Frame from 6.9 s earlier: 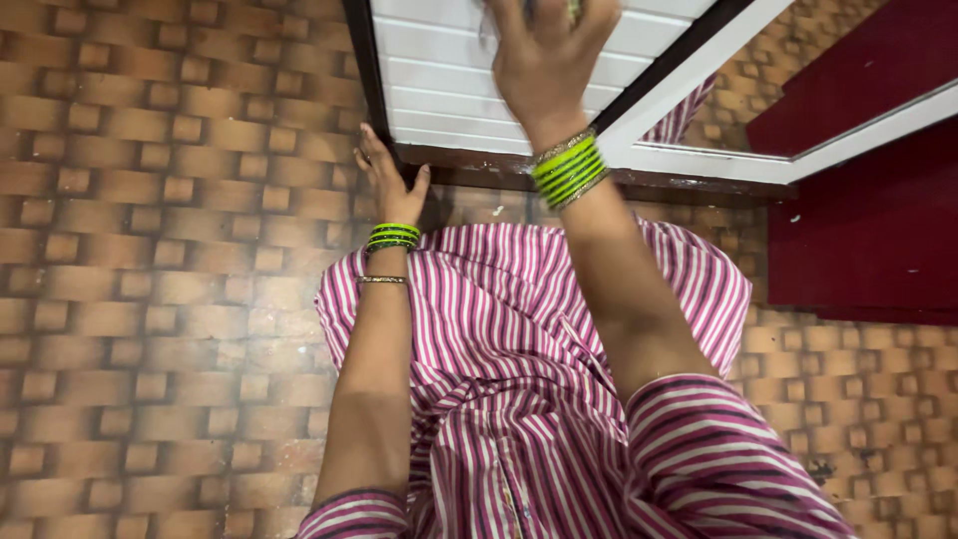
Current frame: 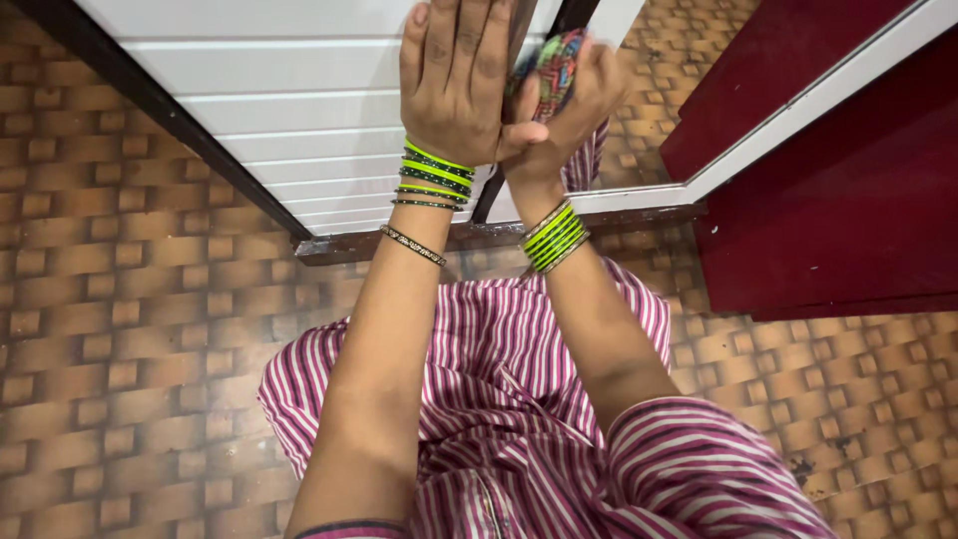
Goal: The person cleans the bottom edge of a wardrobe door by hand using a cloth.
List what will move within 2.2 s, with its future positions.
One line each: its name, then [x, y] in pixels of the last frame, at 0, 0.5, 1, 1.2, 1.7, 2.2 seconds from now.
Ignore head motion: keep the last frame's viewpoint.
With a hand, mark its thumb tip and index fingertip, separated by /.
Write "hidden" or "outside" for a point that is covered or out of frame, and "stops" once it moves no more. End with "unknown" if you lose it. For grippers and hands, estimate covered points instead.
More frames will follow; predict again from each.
multicolored cloth with white loop: [554, 72] [544, 91] [536, 108] [533, 114] [557, 29] [545, 50]
left hand: [546, 120]/outside [544, 115]/[491, 0] [550, 130]/outside [554, 127]/outside [553, 123]/outside [556, 136]/[495, 2]

